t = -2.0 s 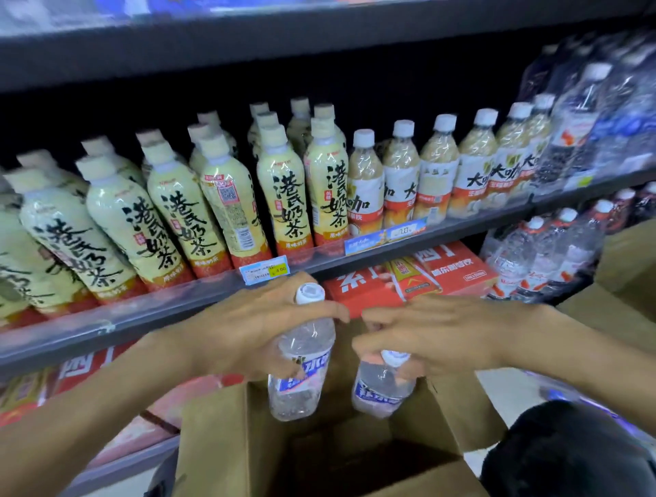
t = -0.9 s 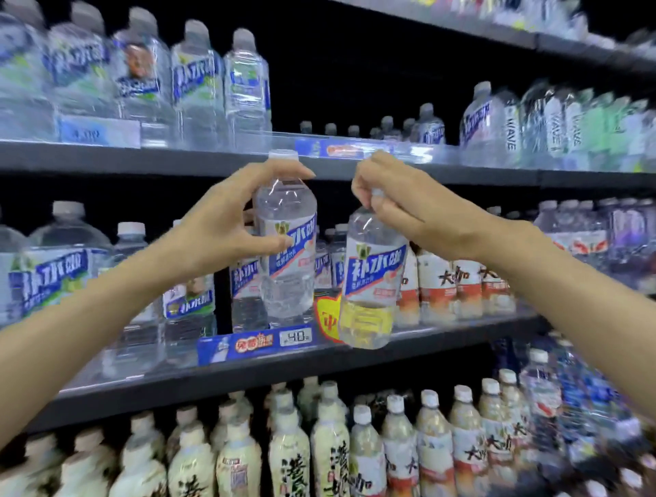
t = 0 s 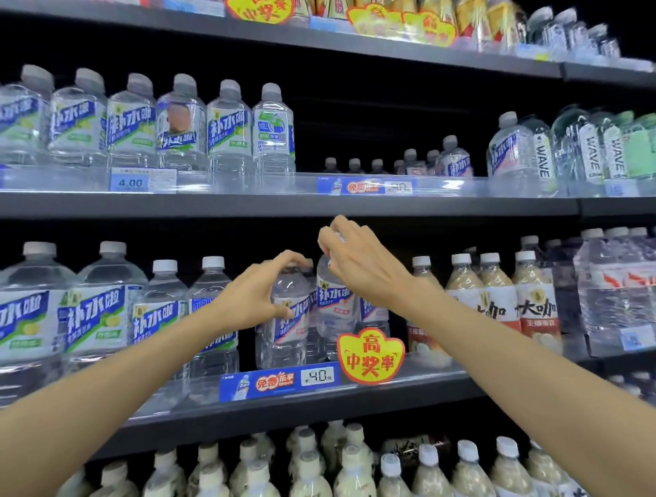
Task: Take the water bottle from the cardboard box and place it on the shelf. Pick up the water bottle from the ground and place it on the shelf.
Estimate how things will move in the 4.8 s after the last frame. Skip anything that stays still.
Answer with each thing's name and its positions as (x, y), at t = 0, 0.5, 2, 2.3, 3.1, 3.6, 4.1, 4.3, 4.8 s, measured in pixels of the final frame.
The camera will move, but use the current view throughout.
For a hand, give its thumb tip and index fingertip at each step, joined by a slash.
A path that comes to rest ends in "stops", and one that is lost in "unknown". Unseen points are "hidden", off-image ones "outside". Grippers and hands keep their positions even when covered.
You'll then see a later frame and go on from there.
clear water bottle with blue-pink label: (288, 318) (284, 316) (267, 319) stops
clear water bottle with blue-pink label: (335, 297) (338, 311) (308, 310) stops
left hand: (298, 315)/(311, 264) (286, 313)/(289, 251) (263, 310)/(262, 261) (293, 287)/(304, 251) (340, 384)/(347, 356) outside unknown
right hand: (336, 254)/(332, 250) (339, 268)/(335, 268) (300, 268)/(292, 255) (317, 282)/(312, 253) (385, 414)/(386, 393) outside unknown

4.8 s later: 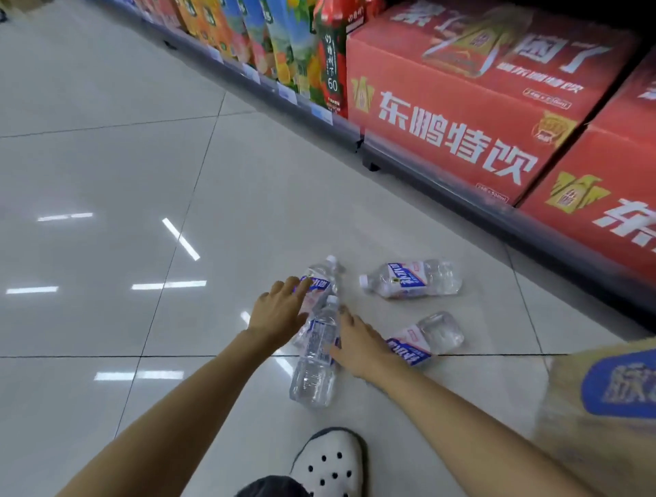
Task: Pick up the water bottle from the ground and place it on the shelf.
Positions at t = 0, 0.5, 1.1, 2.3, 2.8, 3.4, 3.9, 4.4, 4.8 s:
clear water bottle with blue-pink label: (316, 292) (305, 296) (289, 308) (343, 196) hidden hidden hidden hidden hidden
clear water bottle with blue-pink label: (318, 354) (324, 348) (343, 336) (415, 238) hidden hidden hidden hidden hidden
left hand: (307, 312)/(308, 276) (309, 321)/(294, 275) (303, 329)/(279, 294) (362, 223)/(314, 180) unknown
right hand: (327, 344)/(342, 304) (297, 342)/(341, 300) (346, 328)/(346, 290) (381, 278)/(432, 222) unknown

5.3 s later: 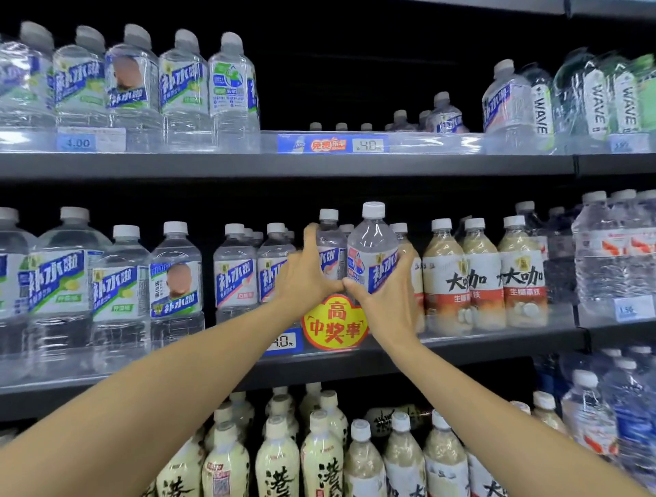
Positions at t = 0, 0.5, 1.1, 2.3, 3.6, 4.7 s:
clear water bottle with blue-pink label: (328, 260) (328, 266) (320, 273) (314, 265) stops
clear water bottle with blue-pink label: (372, 261) (364, 267) (352, 272) (348, 265) stops
left hand: (350, 281)/(315, 224) (346, 285)/(313, 234) (322, 288)/(318, 214) (241, 281)/(254, 257) unknown
right hand: (343, 279)/(388, 249) (352, 279)/(383, 253) (359, 293)/(358, 233) (278, 287)/(282, 276) unknown

